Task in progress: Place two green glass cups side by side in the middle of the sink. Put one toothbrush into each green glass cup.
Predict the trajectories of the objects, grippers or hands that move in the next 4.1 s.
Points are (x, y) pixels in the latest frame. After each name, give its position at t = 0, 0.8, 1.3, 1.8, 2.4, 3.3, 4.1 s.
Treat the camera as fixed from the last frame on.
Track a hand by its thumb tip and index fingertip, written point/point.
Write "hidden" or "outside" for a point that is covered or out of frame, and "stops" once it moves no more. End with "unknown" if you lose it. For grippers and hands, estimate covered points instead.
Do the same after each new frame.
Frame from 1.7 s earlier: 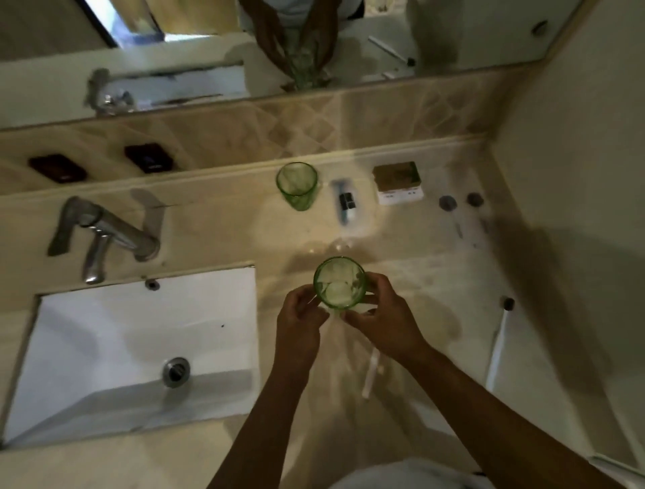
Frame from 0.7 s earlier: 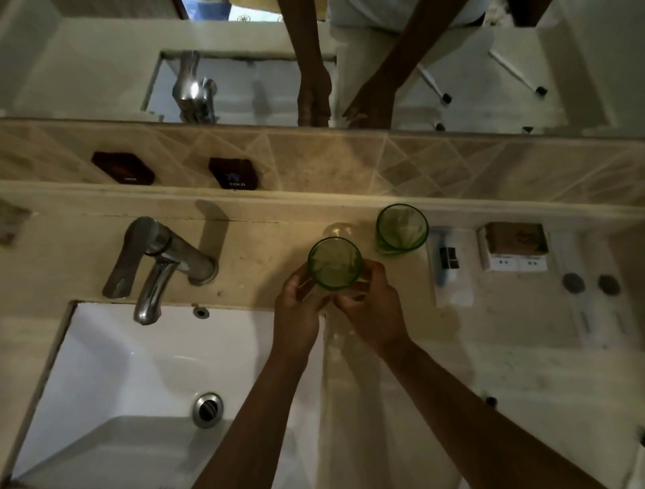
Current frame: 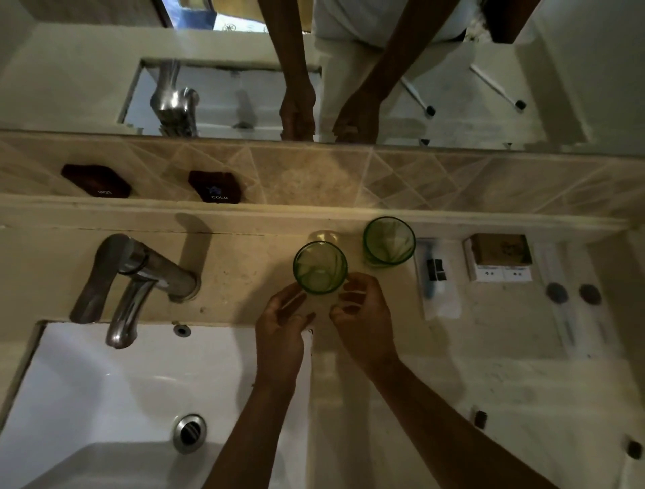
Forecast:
green glass cup: (321, 269) (319, 241) stops
white toothbrush with black bristles: (628, 472) (628, 472) (628, 472) (628, 472) outside (475, 347) (427, 224)
left hand: (303, 316)/(299, 284) (300, 288)/(298, 253) (344, 345)/(347, 321) (432, 440)/(426, 400) (434, 463)/(432, 403) (373, 361)/(360, 319) (369, 339)/(352, 296)
right hand: (332, 311)/(346, 275) (330, 294)/(340, 253) (383, 346)/(389, 311) (565, 483)/(570, 462) outside (476, 328)/(471, 333) (433, 221)/(429, 226)

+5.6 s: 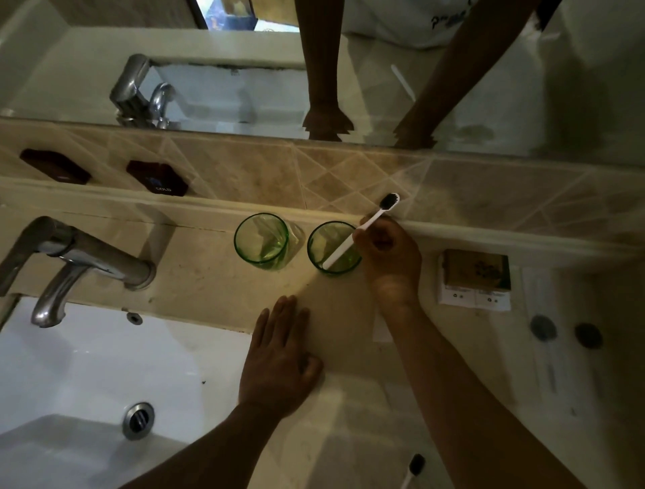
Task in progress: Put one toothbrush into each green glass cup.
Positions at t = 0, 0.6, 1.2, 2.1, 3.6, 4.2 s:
white toothbrush with black bristles: (409, 479) (409, 479) outside (317, 372) (303, 237) (302, 235)
left hand: (316, 356)/(303, 304) (315, 353)/(303, 302) (314, 352)/(302, 308) (254, 363)/(256, 323) (248, 290)/(228, 254) (249, 290)/(228, 253)
right hand: (357, 230)/(361, 226) (363, 251)/(373, 247) (419, 459)/(427, 462) (315, 371)/(316, 382) (283, 233)/(289, 243) (291, 237)/(287, 247)

